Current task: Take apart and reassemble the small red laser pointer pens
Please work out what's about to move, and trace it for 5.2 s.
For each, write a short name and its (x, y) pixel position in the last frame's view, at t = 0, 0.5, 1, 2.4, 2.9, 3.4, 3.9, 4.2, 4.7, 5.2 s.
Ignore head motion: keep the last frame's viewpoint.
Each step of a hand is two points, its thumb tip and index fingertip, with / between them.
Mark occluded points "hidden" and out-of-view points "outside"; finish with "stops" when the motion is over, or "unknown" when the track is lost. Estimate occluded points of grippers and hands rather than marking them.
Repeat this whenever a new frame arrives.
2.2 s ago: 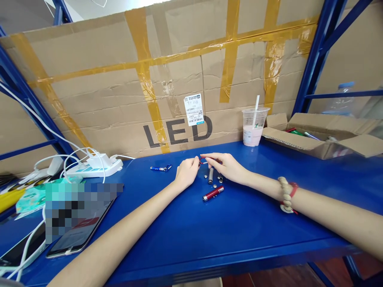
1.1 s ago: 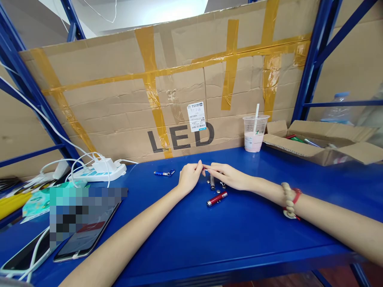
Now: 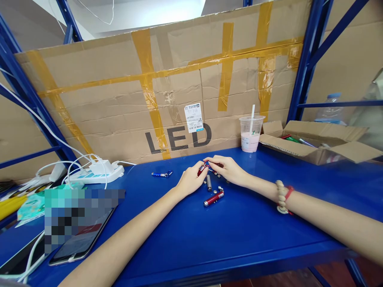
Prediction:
red laser pointer barrel: (214, 164) (210, 161) (212, 160) (211, 157) (212, 158) (215, 167) (214, 171) (215, 173) (213, 173) (212, 170)
right hand: (209, 164)/(202, 161) (210, 161)/(202, 158) (212, 157)/(204, 155) (211, 157)/(204, 155) (211, 156)/(204, 155) (208, 168)/(202, 164) (207, 175)/(203, 168) (208, 175)/(204, 174) (206, 173)/(209, 180) (208, 172)/(204, 176)

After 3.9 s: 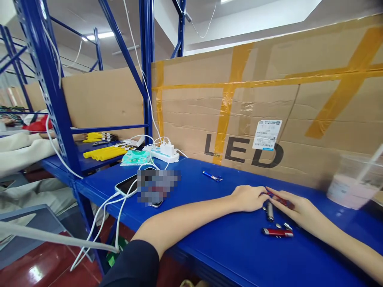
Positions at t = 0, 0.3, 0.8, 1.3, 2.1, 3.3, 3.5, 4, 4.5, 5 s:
red laser pointer section with silver tip: (264, 194) (264, 194) (260, 192) (262, 193) (270, 188) (268, 189) (267, 189) (266, 189) stops
right hand: (271, 200)/(263, 190) (271, 201)/(263, 196) (273, 198)/(271, 206) (276, 198)/(265, 199) (276, 192)/(268, 181) (274, 191)/(264, 188) (274, 191)/(265, 188) (274, 193)/(270, 202) (274, 192)/(274, 205) (275, 191)/(269, 200)

